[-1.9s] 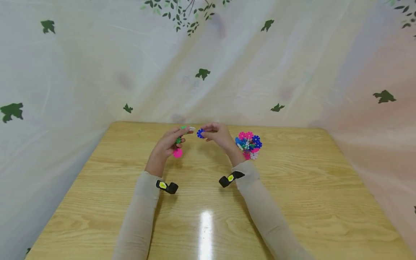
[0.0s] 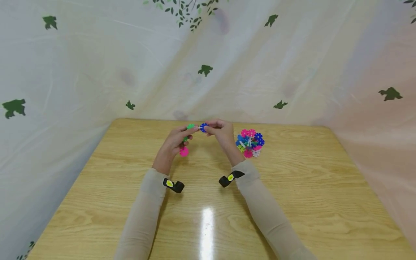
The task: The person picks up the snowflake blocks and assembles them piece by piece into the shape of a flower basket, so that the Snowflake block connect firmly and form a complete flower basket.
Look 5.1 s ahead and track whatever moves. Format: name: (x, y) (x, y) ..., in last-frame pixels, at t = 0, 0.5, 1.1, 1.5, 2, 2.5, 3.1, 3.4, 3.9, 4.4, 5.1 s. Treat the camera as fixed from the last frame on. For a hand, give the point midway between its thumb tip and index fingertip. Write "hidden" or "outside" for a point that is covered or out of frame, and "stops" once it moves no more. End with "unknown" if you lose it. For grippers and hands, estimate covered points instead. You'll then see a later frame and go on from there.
pink and green snowflake block chain: (186, 137) (184, 140) (170, 135) (168, 135) (167, 135) (166, 134) (169, 135) (175, 137) (179, 139) (182, 139) (184, 140)
dark blue snowflake block: (204, 128) (202, 130) (186, 121) (186, 122) (184, 122) (183, 122) (186, 123) (192, 125) (195, 125) stops
light blue snowflake block: hidden hidden (175, 145) (175, 145) (175, 145) (175, 149) (189, 147) (197, 140) (206, 128) stops
left hand: (198, 128) (198, 130) (182, 122) (181, 122) (179, 122) (179, 121) (182, 123) (188, 125) (192, 125) stops
right hand: (205, 125) (204, 126) (190, 139) (180, 144) (175, 147) (174, 151) (190, 150) (198, 141) (207, 128) stops

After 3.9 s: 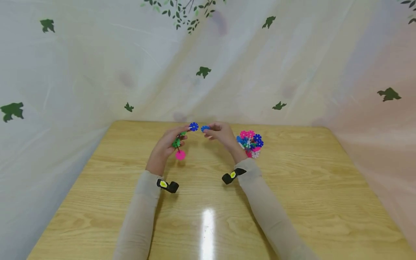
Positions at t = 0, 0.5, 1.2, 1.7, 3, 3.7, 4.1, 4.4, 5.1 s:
dark blue snowflake block: (194, 126) (195, 127) (195, 127) (196, 128) (190, 126) (185, 125) (185, 126) stops
light blue snowflake block: (205, 129) (206, 127) (203, 127) (203, 128) (197, 127) (192, 125) (192, 126) (193, 128) (194, 129)
light blue snowflake block: hidden hidden hidden hidden hidden hidden (208, 128) (207, 129) (208, 138)
right hand: (206, 129) (206, 126) (203, 127) (203, 128) (201, 127) (205, 126) (207, 128) (207, 130) (209, 138)

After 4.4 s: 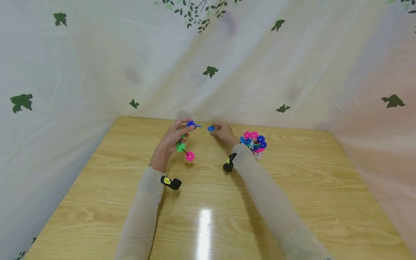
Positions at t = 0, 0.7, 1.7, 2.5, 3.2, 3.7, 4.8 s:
pink and green snowflake block chain: (182, 143) (184, 144) (187, 146) (189, 146) (189, 145) (187, 146) (198, 123)
dark blue snowflake block: (191, 125) (193, 126) (196, 127) (198, 128) (198, 128) (198, 128) (214, 114)
light blue snowflake block: (198, 126) (200, 128) (203, 129) (205, 129) (204, 130) (203, 131) (219, 118)
light blue snowflake block: (211, 129) (212, 137) (210, 130) (212, 130) (210, 130) (209, 131) (223, 121)
left hand: (194, 123) (196, 125) (200, 127) (203, 127) (202, 127) (202, 128) (201, 136)
right hand: (211, 129) (213, 137) (212, 128) (213, 127) (213, 128) (211, 130) (225, 119)

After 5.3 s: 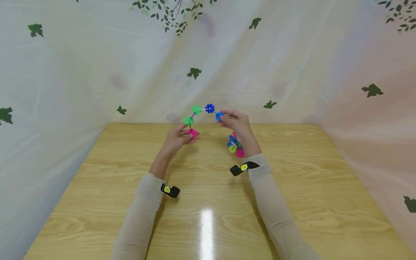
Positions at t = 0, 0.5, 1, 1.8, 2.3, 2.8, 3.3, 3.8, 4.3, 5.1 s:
pink and green snowflake block chain: (192, 116) (215, 115) (232, 119) (237, 124) stops
dark blue snowflake block: (210, 108) (233, 110) (250, 117) (254, 123) stops
light blue snowflake block: (215, 113) (238, 114) (253, 121) hidden hidden hidden hidden hidden hidden hidden
light blue snowflake block: (220, 116) (242, 118) (255, 125) (255, 131) stops
left hand: (193, 129) (214, 130) (226, 131) (229, 134) stops
right hand: (221, 114) (243, 117) (256, 124) (257, 130) stops

